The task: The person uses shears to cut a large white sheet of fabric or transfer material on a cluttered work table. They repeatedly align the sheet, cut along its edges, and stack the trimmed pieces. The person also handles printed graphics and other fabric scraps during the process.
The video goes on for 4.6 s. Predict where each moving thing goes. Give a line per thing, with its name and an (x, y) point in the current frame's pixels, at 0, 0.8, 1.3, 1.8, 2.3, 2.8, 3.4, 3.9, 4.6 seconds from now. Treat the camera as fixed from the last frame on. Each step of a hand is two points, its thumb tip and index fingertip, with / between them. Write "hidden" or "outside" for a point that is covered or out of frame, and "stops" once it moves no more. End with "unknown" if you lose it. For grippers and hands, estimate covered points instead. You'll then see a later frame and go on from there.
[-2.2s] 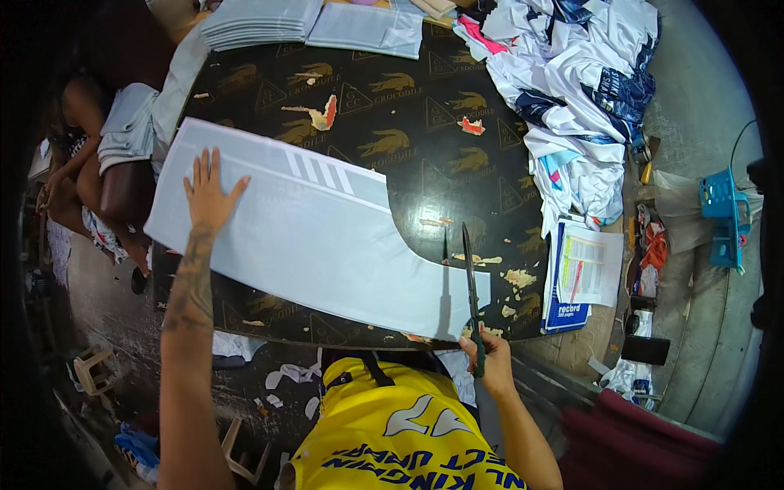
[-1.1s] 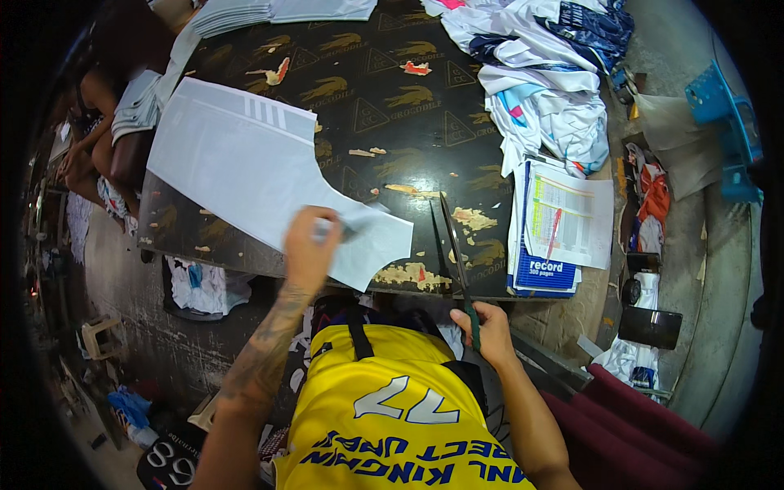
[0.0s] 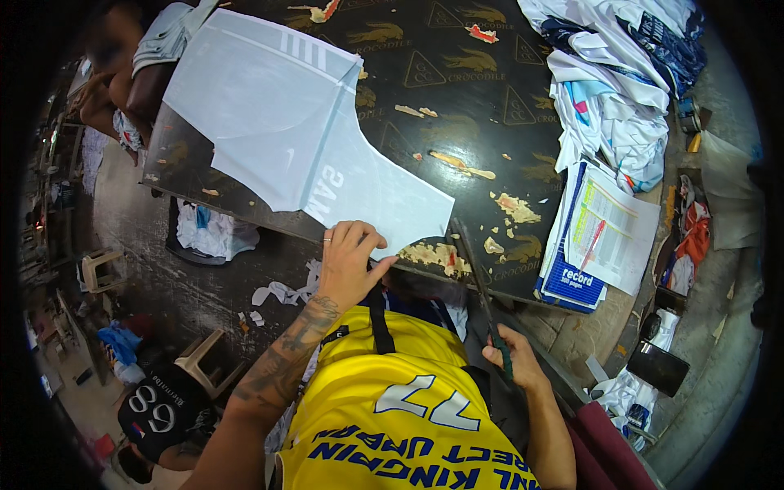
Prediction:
large green-handled shears: (483, 300) (526, 227) (525, 222) (524, 227) (519, 214) stops
trimmed white jersey panels: (300, 135) (290, 123) (298, 122) (288, 118) (272, 112) (280, 106) (277, 111) (222, 117) (222, 136)
left hand: (390, 261)/(380, 245) (443, 227)/(433, 218) (313, 202)/(311, 205) (415, 237)/(415, 219) (236, 148)/(227, 137) (394, 214)/(386, 196) (361, 230)/(359, 217) (190, 127)/(189, 133) (206, 219)/(204, 217)
right hand: (478, 351)/(496, 351) (508, 275)/(524, 269) (508, 276)/(524, 264) (511, 277)/(525, 263) (443, 222)/(455, 211) (445, 226)/(451, 229) (445, 205)/(454, 199) (198, 45)/(224, 46) (307, 158)/(315, 129)

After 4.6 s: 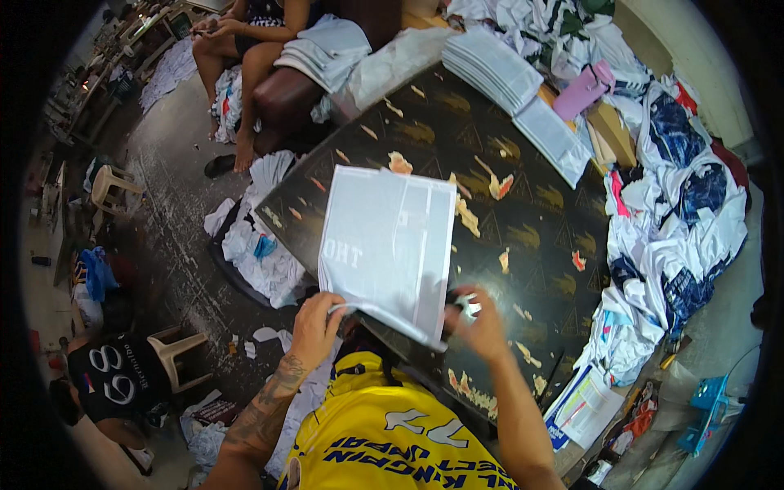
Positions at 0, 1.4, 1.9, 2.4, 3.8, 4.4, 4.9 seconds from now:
trimmed white jersey panels: (387, 251) (570, 128) (556, 136) stops
white sheet with navy PHANTOM print: hidden (664, 141) (664, 141) (672, 139) (416, 247) (443, 227) (473, 230)
left hand: (341, 313)/(338, 310) (543, 100)/(539, 91) (531, 163)/(534, 152) (506, 202)/(510, 173) (286, 326)/(286, 296) (399, 159)/(397, 116) (401, 203)/(397, 168)
right hand: (448, 314)/(461, 294) (598, 154)/(606, 160) (622, 171)/(624, 178) (679, 165)/(682, 165) (529, 374)/(553, 332) (457, 334)/(494, 329) (522, 381)/(549, 385)

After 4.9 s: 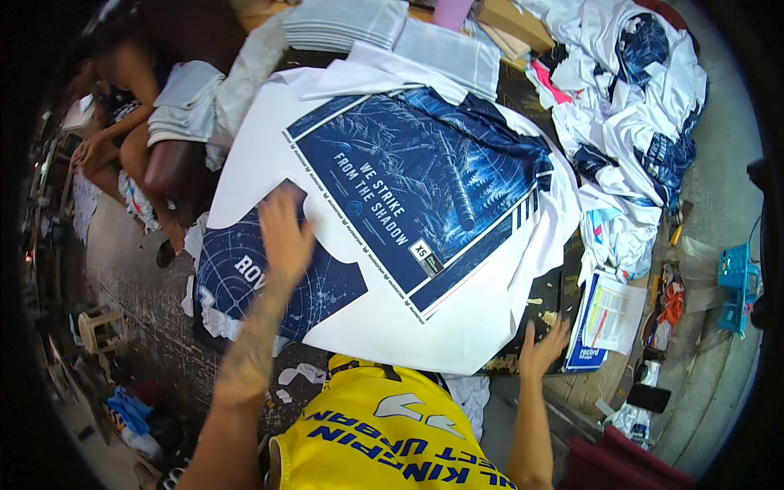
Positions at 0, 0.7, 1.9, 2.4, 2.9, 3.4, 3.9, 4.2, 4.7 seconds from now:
large green-handled shears: (560, 300) (554, 355) (412, 318) (365, 254) (313, 184) (305, 152) (595, 314) (597, 321) (597, 321)
white sheet with navy PHANTOM print: (398, 208) (407, 251) (385, 234) (378, 199) (385, 164) (392, 151) (491, 211) (468, 284) (565, 122)
white fabric piece with navy ROVER print: hidden hidden hidden hidden hidden (275, 282) (307, 284) (288, 299) (344, 354)
left hand: (315, 216)/(294, 185) (424, 362)/(422, 357) (429, 390)/(429, 379) (426, 372)/(428, 368) (389, 329)/(392, 333) (340, 327)/(342, 308) (419, 323)/(435, 309) (399, 314)/(395, 299) (298, 368)/(307, 348)
right hand: (530, 324)/(561, 315) (539, 386)/(541, 381) (411, 358)/(438, 358) (364, 301)/(399, 308) (304, 223)/(343, 246) (315, 193)/(343, 207) (574, 337)/(584, 337) (479, 356)/(494, 322) (536, 219)/(570, 177)

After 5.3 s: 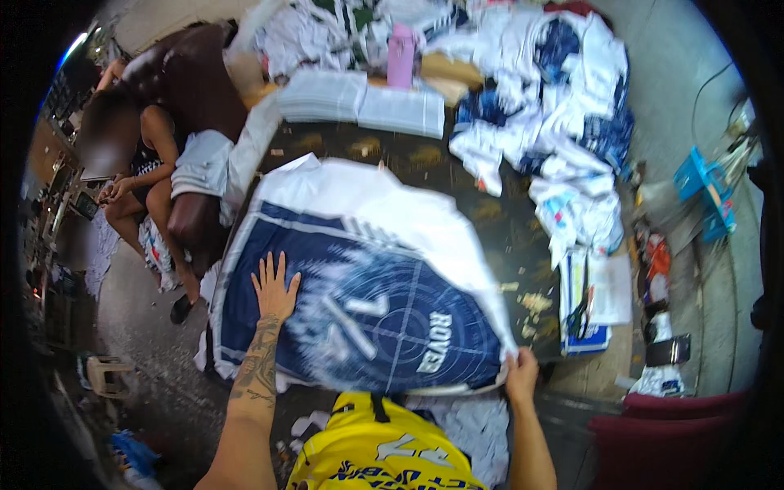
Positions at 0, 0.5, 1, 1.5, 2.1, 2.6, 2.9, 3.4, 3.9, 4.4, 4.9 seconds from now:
white fabric piece with navy ROVER print: (361, 288) (391, 273) (380, 258) (382, 231) (383, 263) (382, 276) (396, 247) (389, 250) (394, 247) (394, 261) (379, 261)
left hand: (294, 272)/(278, 250) (310, 220)/(299, 197) (300, 219)/(292, 192) (293, 193)/(289, 185) (263, 359)/(277, 351) (216, 236)/(219, 238) (279, 176)/(274, 181) (292, 167)/(283, 167) (296, 161)/(286, 154) (423, 336)/(435, 313) (269, 301)/(247, 287)
right hand: (505, 350)/(509, 348) (495, 223)/(511, 213) (494, 171)/(508, 147) (495, 218)/(502, 211) (476, 399)/(480, 392) (571, 306)/(574, 298) (552, 221)/(552, 231) (526, 224)/(527, 237) (519, 211)/(527, 220) (516, 341)/(526, 343) (528, 334)/(535, 335)

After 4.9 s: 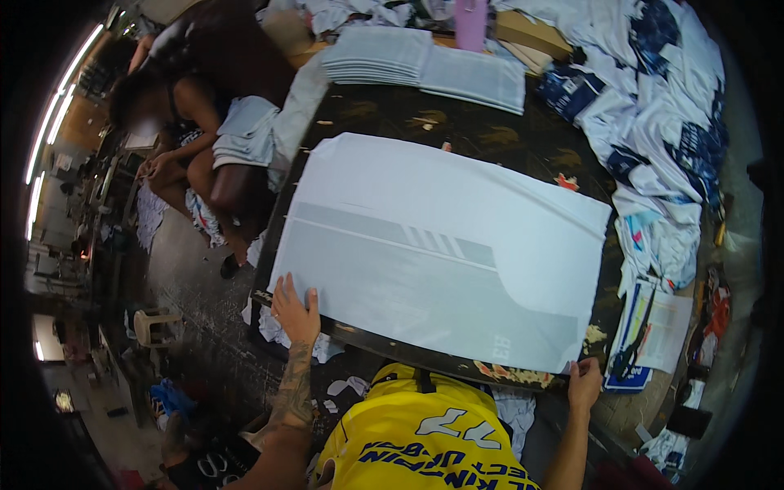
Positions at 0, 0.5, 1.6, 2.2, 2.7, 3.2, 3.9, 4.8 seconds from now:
white sheet with navy PHANTOM print: (578, 98) (578, 98) (579, 92) (646, 56) (366, 310) (344, 447) (406, 393) (433, 385)
white fabric piece with navy ROVER print: (435, 255) (438, 245) (450, 262) (401, 239) stops
left hand: (312, 288)/(290, 272) (348, 172)/(339, 151) (329, 160)/(322, 148) (405, 160)/(395, 131) (131, 286)/(139, 224) (387, 475)/(369, 437) (271, 397)/(271, 388) (388, 420)/(404, 390)
right hand: (574, 360)/(580, 362) (552, 224)/(553, 198) (601, 149)/(607, 154) unknown

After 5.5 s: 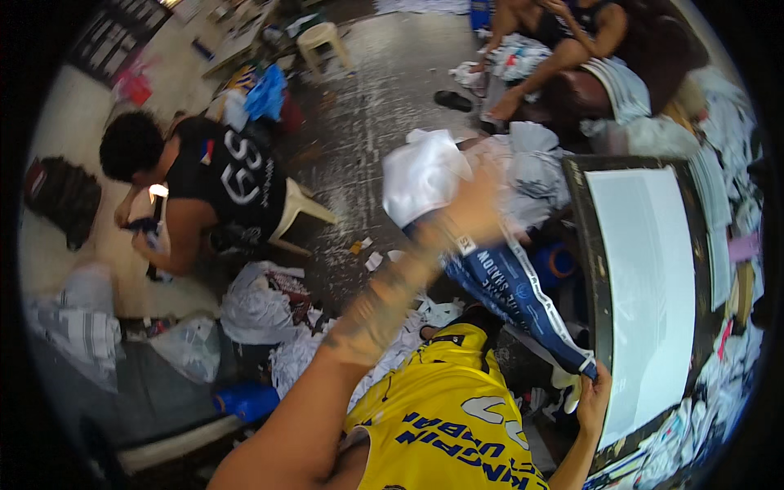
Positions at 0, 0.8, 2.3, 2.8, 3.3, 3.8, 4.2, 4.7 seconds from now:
white sheet with navy PHANTOM print: (484, 257) (541, 248) (588, 304) (584, 305) (603, 308) (645, 318) (625, 313) (618, 316)
left hand: (520, 222)/(508, 166) (493, 125)/(490, 113) (661, 199)/(666, 196) (500, 184)/(495, 203) (491, 211)/(491, 216) (657, 175)/(650, 174) (658, 196)/(652, 187) (669, 197)/(668, 187)
right hand: (581, 374)/(585, 365) (625, 424)/(641, 410) (656, 394)/(662, 391) (521, 428)/(510, 423) (502, 429)/(511, 429) (655, 455)/(653, 458) (667, 415)/(657, 422) (668, 399)/(662, 407)

